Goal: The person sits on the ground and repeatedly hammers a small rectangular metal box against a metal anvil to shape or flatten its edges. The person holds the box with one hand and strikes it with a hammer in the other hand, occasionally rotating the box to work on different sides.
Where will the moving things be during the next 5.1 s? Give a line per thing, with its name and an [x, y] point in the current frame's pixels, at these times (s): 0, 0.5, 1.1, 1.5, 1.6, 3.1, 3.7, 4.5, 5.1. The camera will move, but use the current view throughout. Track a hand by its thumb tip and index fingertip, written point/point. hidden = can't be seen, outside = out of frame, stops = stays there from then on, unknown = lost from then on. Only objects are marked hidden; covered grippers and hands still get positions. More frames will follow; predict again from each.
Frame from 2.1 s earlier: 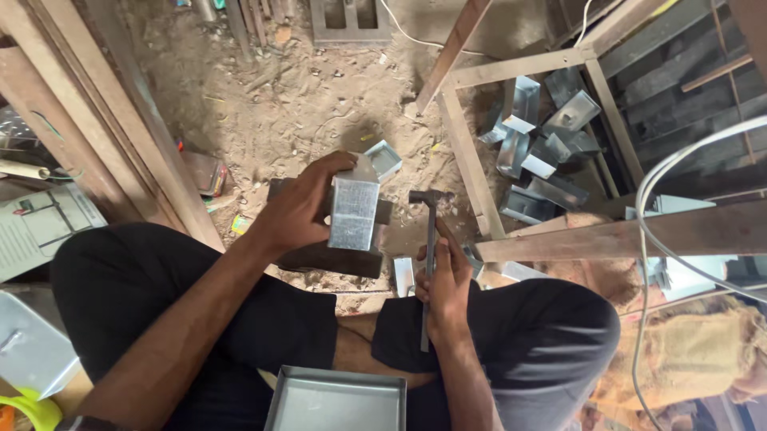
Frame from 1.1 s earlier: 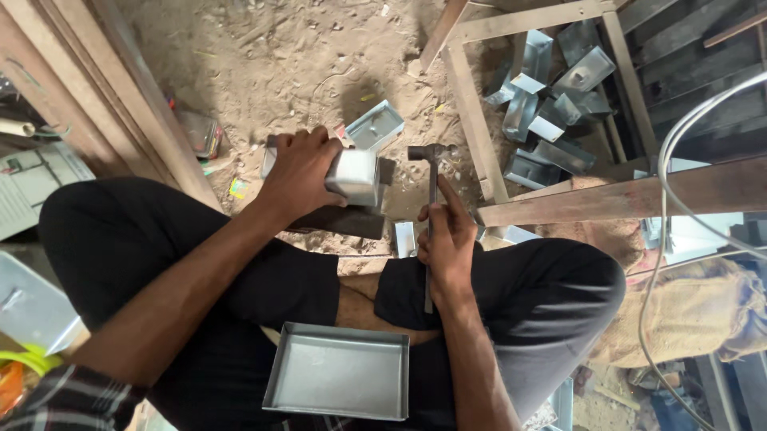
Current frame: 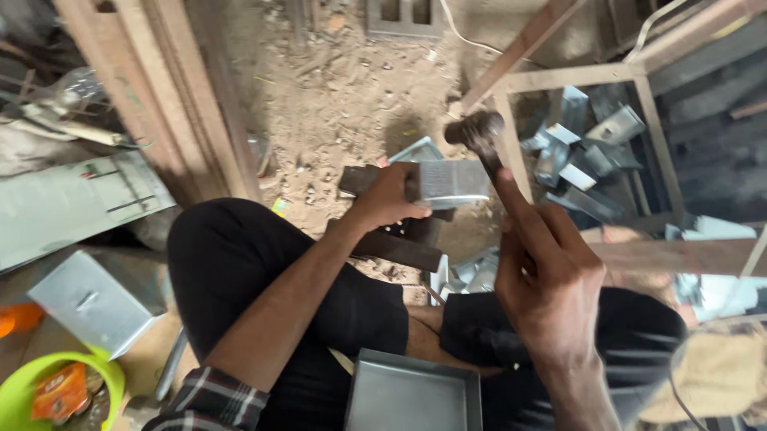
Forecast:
small rectangular sheet-metal box: [446, 184] [446, 183] [447, 179] [447, 179] [450, 173] [382, 182] [425, 135] [411, 148] [423, 140]
ball-peen hammer: [503, 192] [500, 182] [465, 188] [486, 195] [521, 197] [524, 184] [527, 227] [460, 217] [515, 236]
left hand: [426, 214]/[422, 173] [428, 213]/[419, 175] [427, 213]/[419, 182] [436, 209]/[427, 173] [444, 210]/[426, 182] [365, 153]/[365, 148] [392, 130]/[389, 101] [381, 148]/[378, 116] [398, 157]/[388, 117]
right hand: [519, 229]/[507, 176] [506, 220]/[495, 178] [475, 217]/[455, 169] [490, 210]/[503, 168] [509, 204]/[516, 179] [526, 216]/[532, 169] [521, 245]/[536, 205] [462, 245]/[468, 200] [506, 258]/[527, 214]

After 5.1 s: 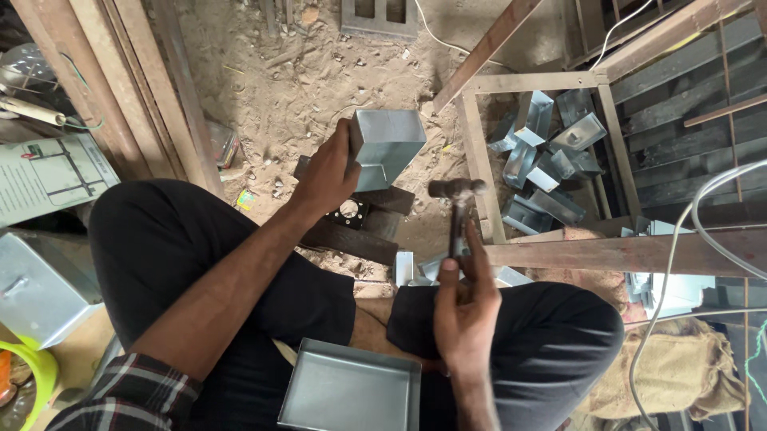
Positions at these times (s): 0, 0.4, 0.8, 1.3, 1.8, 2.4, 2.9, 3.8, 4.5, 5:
small rectangular sheet-metal box: [383, 146] [354, 151] [351, 177] [342, 204] [360, 197] [350, 212] [349, 213] [351, 210] [381, 164] [385, 163]
ball-peen hammer: [457, 242] [458, 255] [444, 219] [448, 213] [442, 243] [442, 238] [433, 209] [430, 229] [470, 257] [427, 240]
left hand: [359, 161]/[350, 122] [367, 171]/[340, 143] [365, 201]/[345, 160] [371, 213]/[349, 163] [384, 198]/[360, 160] [377, 208]/[362, 191] [372, 211]/[360, 196] [373, 208]/[359, 189] [393, 204]/[366, 126] [389, 203]/[366, 132]
right hand: [448, 262]/[469, 221] [450, 269]/[469, 234] [444, 234]/[451, 195] [443, 231]/[458, 196] [441, 242]/[448, 220] [437, 240]/[449, 211] [428, 241]/[438, 202] [427, 249]/[430, 208] [467, 277]/[476, 233] [435, 265]/[433, 221]

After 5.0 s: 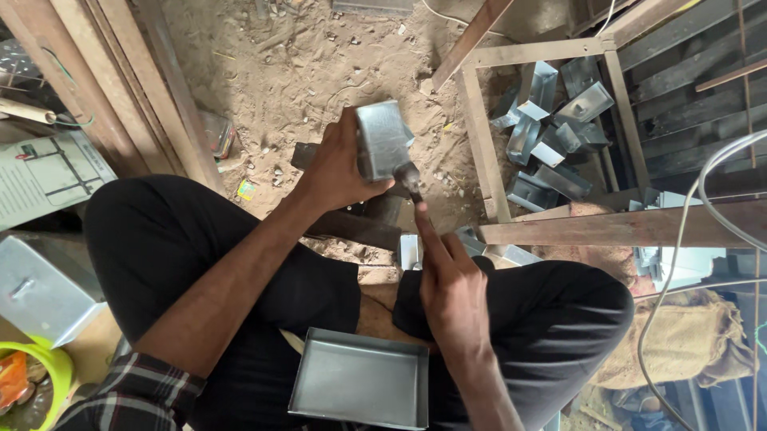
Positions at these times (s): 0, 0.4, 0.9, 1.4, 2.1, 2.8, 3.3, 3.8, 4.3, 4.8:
small rectangular sheet-metal box: [381, 144] [383, 145] [381, 151] [357, 168] [364, 189] [354, 197] [362, 211] [395, 174] [342, 157] [331, 143]
ball-peen hammer: [425, 221] [419, 220] [477, 215] [469, 227] [431, 189] [435, 183] [464, 222] [454, 227] [456, 192] [436, 204]
left hand: [387, 185]/[359, 113] [384, 187]/[355, 109] [371, 189]/[359, 121] [370, 192]/[358, 163] [374, 208]/[365, 181] [382, 210]/[366, 179] [387, 229]/[360, 180] [396, 215]/[398, 133] [355, 205]/[374, 130] [340, 191]/[367, 129]
right hand: [435, 246]/[431, 201] [427, 250]/[415, 206] [466, 242]/[487, 202] [463, 246]/[478, 211] [433, 228]/[431, 184] [436, 202]/[438, 164] [467, 219]/[471, 202] [449, 213]/[444, 222] [463, 207]/[464, 187] [448, 219]/[449, 195]

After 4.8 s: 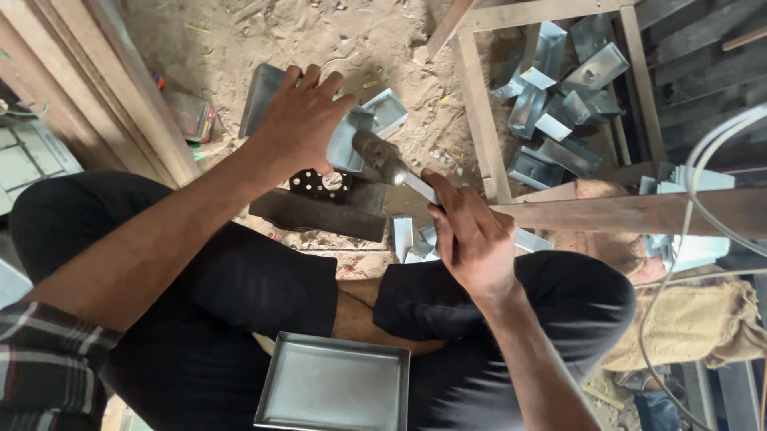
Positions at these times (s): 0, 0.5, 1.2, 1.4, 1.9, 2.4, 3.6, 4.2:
small rectangular sheet-metal box: [308, 120] [308, 124] [306, 132] [288, 172] [289, 186] [295, 187] [283, 142] hidden
ball-peen hammer: [419, 187] [463, 156] [423, 163] [390, 178] [348, 188] [350, 200] [394, 152] hidden
left hand: [321, 173]/[347, 103] [317, 182]/[345, 104] [266, 163]/[310, 79] [261, 197]/[312, 107] [259, 211]/[312, 141] [269, 214]/[317, 141] [273, 134]/[218, 109] unknown
right hand: [433, 204]/[434, 177] [466, 165]/[463, 148] [442, 177]/[430, 151] [413, 192]/[391, 166] [378, 206]/[348, 177] [362, 207]/[338, 190] [383, 168]/[382, 138] unknown

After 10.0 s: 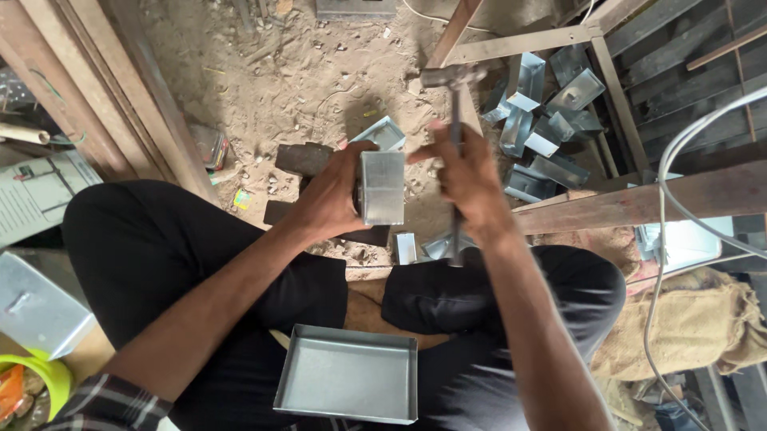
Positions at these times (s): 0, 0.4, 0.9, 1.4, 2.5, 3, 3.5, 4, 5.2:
small rectangular sheet-metal box: [381, 188] [370, 199] [370, 201] [367, 203] [373, 202] [371, 198] [398, 206] [375, 172] [337, 187]
ball-peen hammer: [457, 138] [447, 180] [449, 181] [437, 206] [414, 260] [461, 252] [454, 200] [430, 205] [415, 166]
left hand: [383, 217]/[380, 150] [364, 230]/[365, 154] [365, 232]/[366, 158] [364, 236]/[371, 163] [357, 237]/[372, 162] [362, 237]/[370, 157] [369, 195]/[371, 163] [381, 211]/[360, 137] [331, 190]/[335, 164]
right hand: [429, 134]/[428, 143] [459, 194]/[437, 158] [445, 200]/[432, 159] [440, 227]/[429, 184] [417, 275]/[408, 235] [455, 253]/[453, 236] [409, 211]/[431, 191] [387, 219]/[411, 203] [422, 176]/[428, 184]

